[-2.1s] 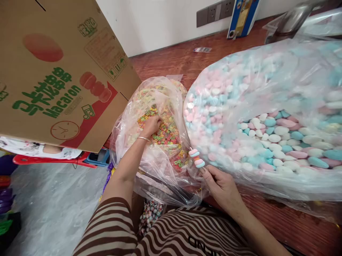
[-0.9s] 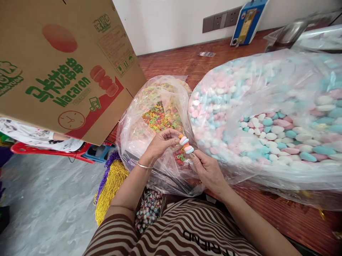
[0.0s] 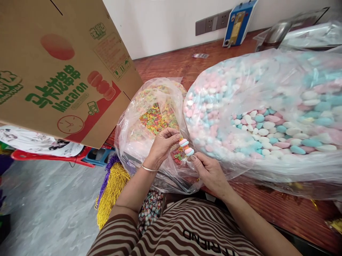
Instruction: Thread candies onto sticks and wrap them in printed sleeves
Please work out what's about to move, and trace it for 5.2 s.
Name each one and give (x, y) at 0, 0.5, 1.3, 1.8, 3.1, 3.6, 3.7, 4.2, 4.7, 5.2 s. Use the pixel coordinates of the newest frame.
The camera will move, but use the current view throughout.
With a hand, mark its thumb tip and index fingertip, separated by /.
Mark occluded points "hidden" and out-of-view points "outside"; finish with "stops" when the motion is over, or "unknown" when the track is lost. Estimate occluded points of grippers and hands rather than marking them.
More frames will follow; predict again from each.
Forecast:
white stick threaded with pastel candies: (188, 151) (198, 150) (258, 162) (289, 169) (277, 168) (287, 170) (295, 169) (293, 157) (271, 160) (258, 176)
small yellow-green ring candy: (181, 139) hidden hidden (286, 156) (273, 154) (283, 151) (292, 149) (294, 141) (265, 139) (246, 156)
white marshmallow candy: hidden hidden hidden hidden hidden (279, 126) (279, 131) (279, 161) (267, 168) (239, 146)
left hand: (182, 135)/(177, 134) (192, 130)/(196, 136) (259, 136)/(259, 142) (249, 121)/(254, 123) (271, 122)/(272, 119) (292, 119)/(282, 113) (299, 127)/(281, 121) (272, 171)/(278, 166) (278, 175)/(266, 163) (245, 152)/(237, 142)
right hand: (191, 158)/(196, 168) (199, 156)/(197, 162) (259, 172)/(246, 171) (294, 181)/(284, 189) (284, 181)/(275, 189) (292, 184)/(283, 192) (298, 183)/(285, 190) (282, 168)/(268, 169) (264, 175)/(258, 175) (268, 193)/(264, 205)

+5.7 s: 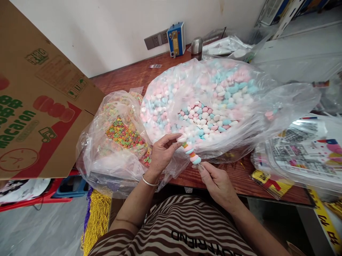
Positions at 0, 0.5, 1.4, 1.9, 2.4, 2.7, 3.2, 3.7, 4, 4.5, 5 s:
white stick threaded with pastel candies: (194, 157) (193, 157) (189, 156) (186, 162) (190, 163) (189, 164) (189, 166) (188, 166) (187, 168) (184, 165) (179, 161)
small yellow-green ring candy: (185, 145) (185, 145) (185, 143) hidden hidden hidden hidden hidden hidden hidden (175, 151)
white marshmallow candy: (182, 139) (180, 138) (184, 141) hidden hidden hidden hidden hidden hidden hidden (174, 148)
pink marshmallow candy: hidden hidden (181, 138) (181, 141) (180, 145) (183, 148) (184, 150) (181, 149) (181, 151) (177, 146) (173, 144)
left hand: (183, 143)/(181, 136) (182, 142)/(179, 134) (179, 134)/(178, 138) (186, 138)/(186, 141) (188, 145)/(190, 138) (190, 146)/(193, 145) (192, 149)/(189, 136) (188, 145)/(184, 134) (187, 149)/(185, 137) (181, 147)/(179, 132) (169, 139)/(179, 139)
right hand: (199, 167)/(198, 177) (197, 167)/(194, 173) (193, 168)/(189, 173) (190, 173)/(188, 178) (195, 173)/(191, 176) (193, 174)/(189, 177) (190, 171)/(185, 169) (192, 175)/(188, 181) (191, 175)/(187, 181) (187, 169)/(183, 173) (185, 171)/(185, 178)

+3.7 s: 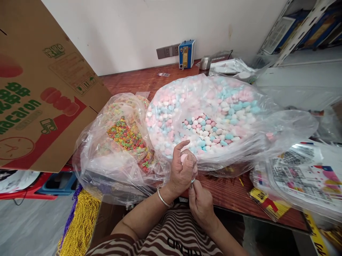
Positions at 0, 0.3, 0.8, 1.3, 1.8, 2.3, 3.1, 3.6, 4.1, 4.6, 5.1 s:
white stick threaded with pastel candies: (191, 176) (190, 178) (187, 174) (182, 170) (196, 179) (191, 179) (172, 150) (194, 146) (191, 149) stops
small yellow-green ring candy: hidden hidden hidden (179, 160) (184, 164) (190, 169) hidden hidden (195, 146) stops
white marshmallow candy: hidden hidden hidden (178, 155) (184, 159) (189, 163) (194, 150) (197, 144) stops
pink marshmallow candy: (185, 159) (184, 160) (181, 155) (177, 152) (192, 158) (189, 160) (173, 145) (199, 143) stops
printed clear plastic sleeve: hidden hidden hidden hidden hidden hidden (297, 162) (297, 160) (336, 164) (228, 177) (218, 174)
left hand: (192, 155)/(189, 143) (191, 159)/(190, 146) (186, 157)/(184, 141) (174, 147)/(184, 147) (203, 160)/(199, 166) (187, 155)/(197, 153) (180, 149)/(175, 142) (198, 149)/(196, 139) (279, 227)/(283, 212) (239, 175)/(228, 169) (233, 177)/(215, 178)
right hand: (192, 186)/(187, 192) (191, 186)/(187, 192) (187, 179)/(182, 183) (185, 181)/(185, 188) (195, 185)/(190, 190) (259, 245)/(245, 237) (301, 158)/(291, 153) (312, 175)/(307, 173) outside (245, 190)/(246, 176) (242, 178)/(240, 195)

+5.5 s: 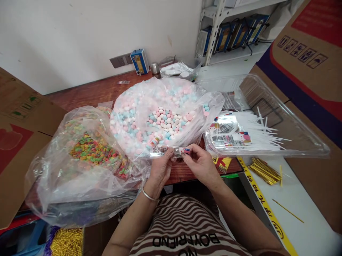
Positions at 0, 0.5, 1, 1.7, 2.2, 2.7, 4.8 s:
printed clear plastic sleeve: (171, 151) (166, 151) (165, 153) (170, 154) (169, 154) (161, 154) (144, 156)
left hand: (174, 148)/(169, 150) (162, 147)/(162, 152) (169, 150)/(164, 151) (172, 150)/(168, 154) (167, 150)/(164, 155) (153, 145)/(158, 155) (138, 150)/(141, 158)
right hand: (181, 153)/(185, 157) (181, 157)/(183, 149) (175, 157)/(168, 155) (179, 156)/(172, 154) (177, 159)/(176, 160) (172, 166)/(169, 160) (159, 162)/(153, 155)

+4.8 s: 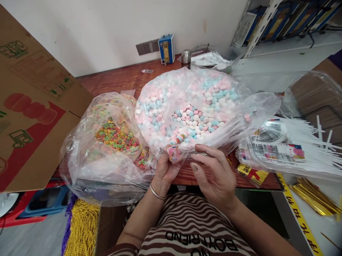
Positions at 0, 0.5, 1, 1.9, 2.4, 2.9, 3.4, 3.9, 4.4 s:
white stick threaded with pastel candies: (180, 138) (177, 140) (187, 150) (193, 166) (196, 168) (196, 165) (185, 165) (184, 162) (182, 161)
small yellow-green ring candy: (184, 134) (181, 136) (177, 146) (182, 161) (185, 162) (186, 161) hidden hidden hidden
white marshmallow candy: (185, 132) (182, 133) (174, 144) (178, 159) (181, 159) (182, 159) hidden hidden hidden
pink marshmallow candy: (186, 129) (184, 131) (172, 142) (175, 158) (179, 158) (179, 158) hidden hidden hidden
printed clear plastic sleeve: (173, 153) (129, 166) (150, 155) (152, 157) (154, 158) (157, 156) (159, 146) (166, 145) (165, 144)
left hand: (170, 146)/(168, 154) (124, 162)/(125, 169) (153, 150)/(150, 156) (157, 153)/(155, 156) (160, 154)/(158, 159) (165, 151)/(162, 154) (163, 140)/(166, 141) (170, 140)/(175, 143) (170, 141)/(176, 145)
right hand: (194, 164)/(191, 155) (156, 158)/(161, 159) (208, 165)/(203, 168) (223, 184)/(216, 181) (222, 180)/(222, 192) (217, 177)/(214, 178) (201, 179)/(197, 178) (194, 174)/(190, 179) (192, 170)/(191, 177)

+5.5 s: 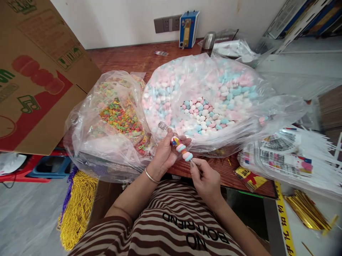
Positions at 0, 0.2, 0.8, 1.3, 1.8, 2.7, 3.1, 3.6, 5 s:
white stick threaded with pastel candies: (184, 151) (184, 151) (186, 150) (186, 153) (183, 152) (185, 153) (188, 151) (189, 149) (191, 150)
printed clear plastic sleeve: (169, 134) (169, 134) (172, 138) (172, 134) (168, 130) (171, 131) (175, 129) (174, 131) (179, 129)
left hand: (172, 126)/(177, 137) (172, 127)/(178, 138) (176, 130)/(182, 141) (177, 130)/(183, 142) (167, 122)/(173, 120) (172, 122)/(180, 132) (180, 125)/(185, 138) (184, 131)/(180, 125) (185, 127)/(188, 135)
right hand: (191, 164)/(188, 164) (190, 163)/(189, 161) (191, 161)/(191, 155) (193, 160)/(189, 168) (190, 158)/(187, 165) (191, 164)/(188, 168) (191, 163)/(188, 165) (196, 161)/(195, 158) (197, 161)/(193, 155)

